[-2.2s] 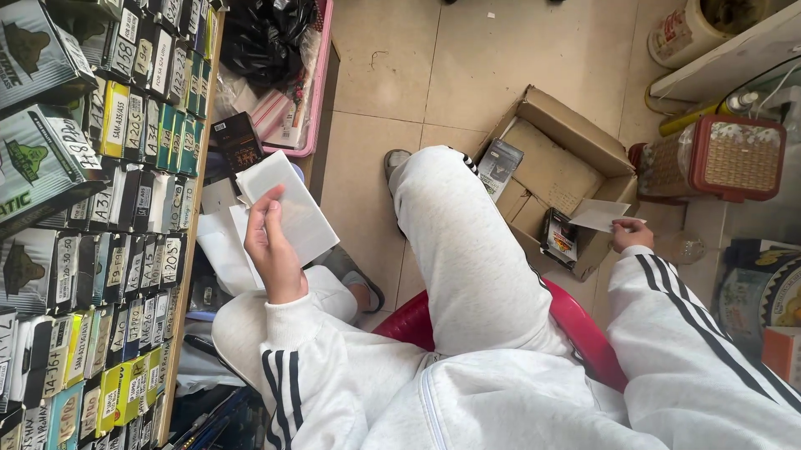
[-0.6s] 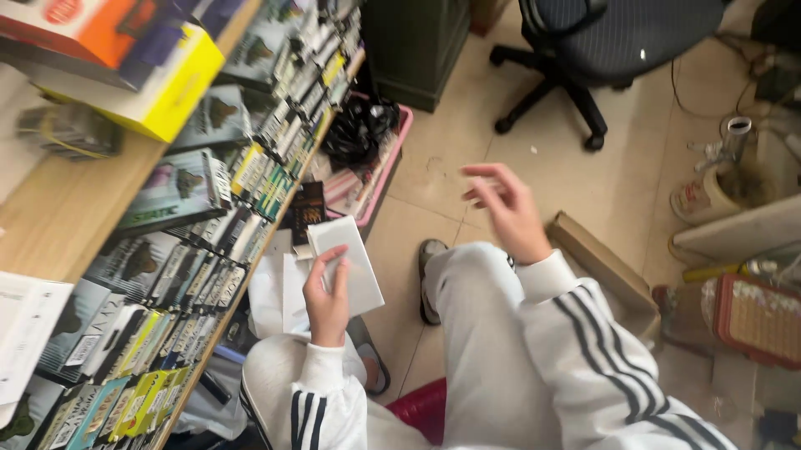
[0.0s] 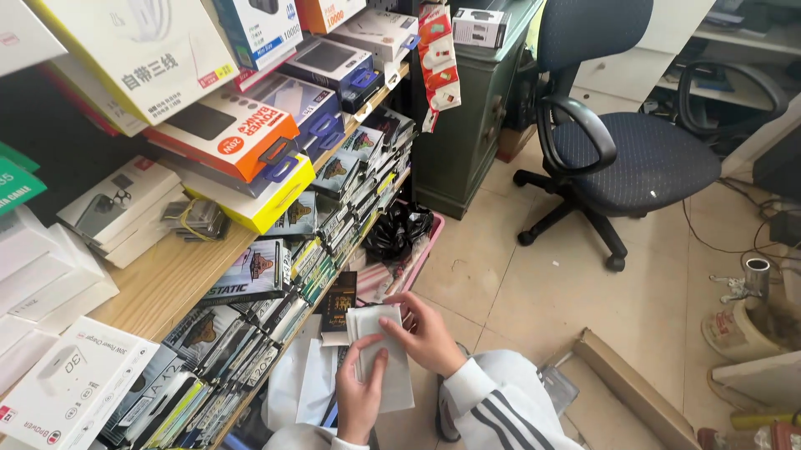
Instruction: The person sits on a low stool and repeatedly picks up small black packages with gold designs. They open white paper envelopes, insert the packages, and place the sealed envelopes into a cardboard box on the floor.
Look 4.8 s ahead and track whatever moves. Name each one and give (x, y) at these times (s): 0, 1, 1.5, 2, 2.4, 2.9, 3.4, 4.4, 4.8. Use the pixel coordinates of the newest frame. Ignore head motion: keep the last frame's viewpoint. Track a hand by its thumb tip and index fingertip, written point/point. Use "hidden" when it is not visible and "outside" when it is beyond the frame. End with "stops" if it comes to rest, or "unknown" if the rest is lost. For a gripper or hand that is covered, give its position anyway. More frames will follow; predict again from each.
stack of white paper sleeves: (380, 357) (385, 352) (387, 357) (391, 355) (387, 370) (391, 372) (388, 379) (367, 373) (382, 376)
black screen protector with gold design: hidden (385, 345) (389, 348) (399, 316) (386, 332) (405, 300) (393, 313) (363, 310) (386, 317)
left hand: (385, 356)/(382, 341) (378, 358)/(383, 355) (385, 362)/(389, 362) (380, 362)/(388, 367) (385, 362)/(393, 366) (390, 363)/(395, 369) (378, 360)/(388, 366) (354, 355)/(362, 350) (372, 358)/(381, 357)
right hand: (385, 324)/(385, 305) (408, 297)/(398, 300) (405, 299)/(402, 305) (414, 295)/(405, 291) (396, 312)/(390, 310) (421, 290)/(412, 287) (405, 302)/(398, 298) (377, 355)/(358, 349) (398, 306)/(386, 283)

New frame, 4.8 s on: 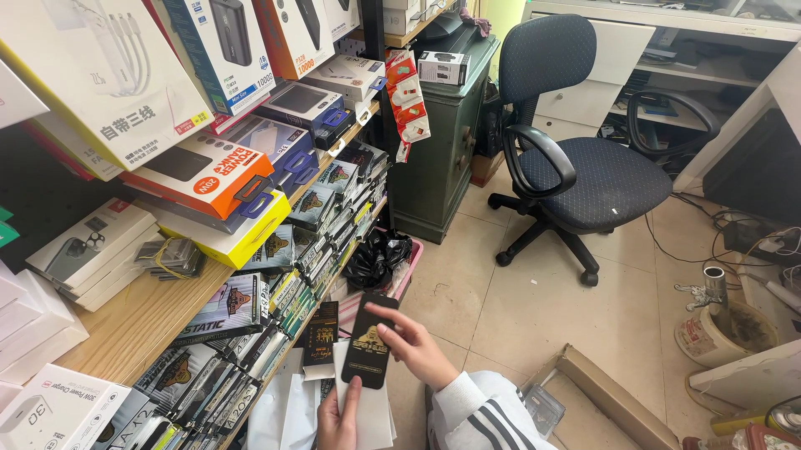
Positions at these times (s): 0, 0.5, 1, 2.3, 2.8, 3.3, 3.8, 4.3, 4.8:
left hand: (357, 384)/(366, 383) (346, 383)/(354, 378) (359, 384)/(371, 390) (365, 384)/(376, 397) (352, 382)/(363, 384) (361, 384)/(373, 393) (359, 384)/(370, 387) (357, 382)/(369, 386) (362, 383)/(375, 391)
right hand: (379, 329)/(367, 307) (362, 378)/(341, 368) (379, 328)/(370, 301) (385, 323)/(379, 292) (363, 376)/(342, 357) (378, 333)/(361, 322) (369, 348)/(358, 315) (365, 369)/(345, 364) (377, 333)/(374, 296)

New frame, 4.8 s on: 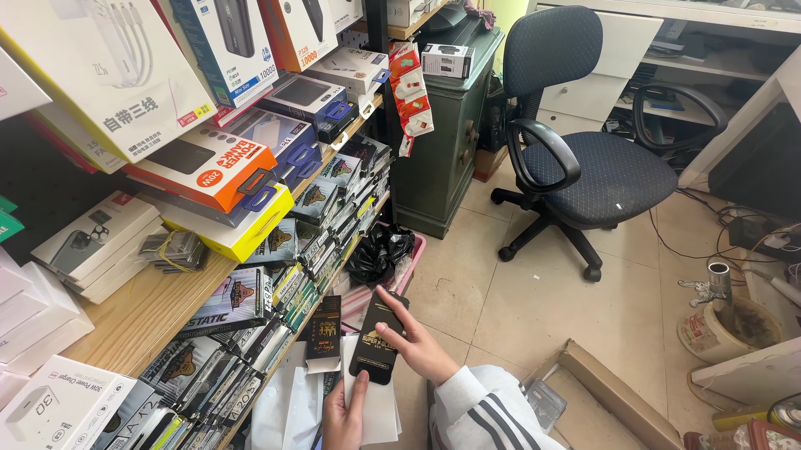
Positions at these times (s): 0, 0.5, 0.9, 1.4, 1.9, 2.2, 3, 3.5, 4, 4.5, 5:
stack of white paper sleeves: (373, 399) (364, 396) (375, 398) (360, 395) (365, 395) (369, 395) (357, 395) (370, 396) (368, 396) (375, 398) (366, 395)
black screen protector with gold design: (378, 337) (363, 331) (381, 338) (361, 331) (366, 333) (372, 335) (355, 330) (375, 336) (371, 333) (383, 339) (369, 333)
left hand: (363, 377)/(375, 385) (352, 376)/(364, 377) (365, 379)/(376, 388) (346, 375)/(358, 373) (353, 375)/(365, 377) (356, 376)/(369, 380) (343, 374)/(355, 373) (360, 378)/(371, 381) (356, 377)/(368, 384) (366, 379)/(378, 391) (354, 378)/(366, 381)
right hand: (378, 328)/(376, 291) (366, 370)/(346, 366) (388, 319)/(383, 288) (367, 359)/(348, 337) (375, 336)/(359, 319) (383, 324)/(384, 286) (371, 345)/(354, 341) (380, 327)/(375, 293) (366, 367)/(347, 367) (386, 320)/(382, 289) (367, 378)/(346, 367)

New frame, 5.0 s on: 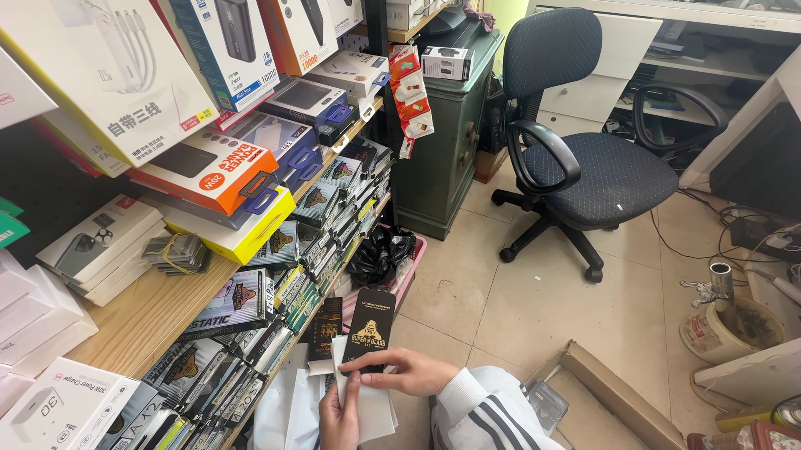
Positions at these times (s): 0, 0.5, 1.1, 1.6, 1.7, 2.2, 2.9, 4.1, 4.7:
black screen protector with gold design: (369, 334) (383, 340) (362, 332) (383, 340) (385, 340) (359, 333) (376, 338) (366, 335) (367, 334)
left hand: (355, 379)/(367, 381) (366, 378)/(377, 394) (350, 378)/(362, 377) (367, 380)/(379, 391) (367, 380)/(378, 392) (346, 378)/(357, 375) (361, 381)/(373, 386) (352, 378)/(365, 377) (353, 379)/(365, 380)
right hand: (368, 379)/(346, 368) (385, 322)/(374, 300) (366, 376)/(345, 366) (387, 321)/(376, 299) (389, 318)/(386, 287) (366, 369)/(346, 353) (385, 324)/(385, 288) (379, 330)/(366, 310) (369, 380)/(343, 365)

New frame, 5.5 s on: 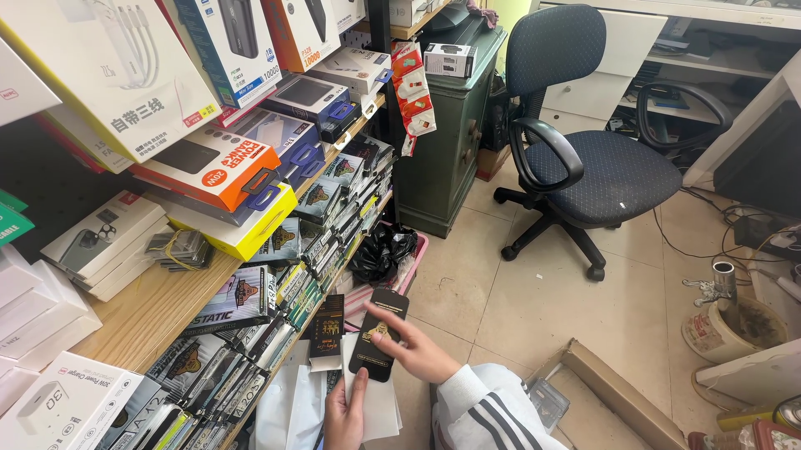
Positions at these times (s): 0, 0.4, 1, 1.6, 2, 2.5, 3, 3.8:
stack of white paper sleeves: (374, 394) (370, 393) (374, 393) (366, 391) (373, 392) (359, 391) (367, 391) (356, 390)
black screen protector with gold design: (378, 335) (372, 330) (380, 334) (367, 328) (378, 332) (358, 327) (368, 329) (352, 325)
left hand: (363, 376)/(377, 381) (357, 375)/(369, 376) (363, 375)/(377, 381) (352, 371)/(365, 373) (361, 373)/(376, 381) (345, 371)/(357, 369) (353, 370)/(368, 372) (341, 371)/(353, 367)
right hand: (375, 339)/(366, 304) (369, 375)/(347, 365) (384, 322)/(383, 286) (369, 362)/(352, 359) (387, 318)/(384, 285) (368, 371)/(346, 351) (378, 332)/(362, 316) (367, 376)/(346, 362)

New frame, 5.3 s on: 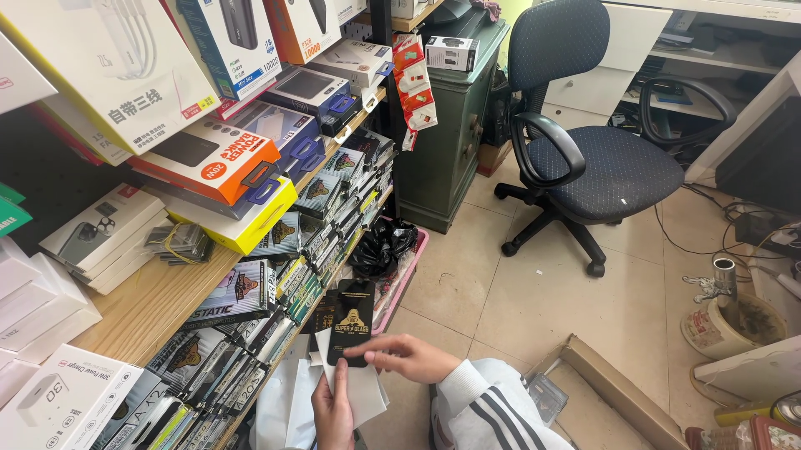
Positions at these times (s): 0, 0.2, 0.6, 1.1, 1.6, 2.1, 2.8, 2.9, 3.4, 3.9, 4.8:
stack of white paper sleeves: (355, 387) (361, 387) (366, 386) (367, 385) (375, 388) (368, 388) (374, 389) (372, 388) (372, 387) (368, 385) (371, 404)
black screen protector with gold design: (352, 323) (361, 325) (369, 326) (369, 324) (382, 331) (371, 327) (379, 329) (376, 328) (376, 327) (370, 324) (373, 335)
left hand: (340, 367)/(352, 364) (347, 367)/(360, 364) (354, 369)/(368, 370) (354, 367)/(367, 370) (365, 371)/(378, 377) (355, 370)/(367, 368) (362, 370)/(376, 374) (359, 369)/(373, 375) (359, 369)/(374, 372) (355, 366)/(370, 371) (344, 365)/(363, 364)
right hand: (368, 358)/(349, 353) (375, 335)/(361, 315) (370, 345)/(357, 309) (370, 356)/(350, 349) (385, 318)/(384, 281) (371, 374)/(346, 362) (379, 324)/(371, 295) (373, 340)/(356, 314) (373, 336)/(358, 321) (383, 320)/(390, 277) (381, 331)/(376, 312)

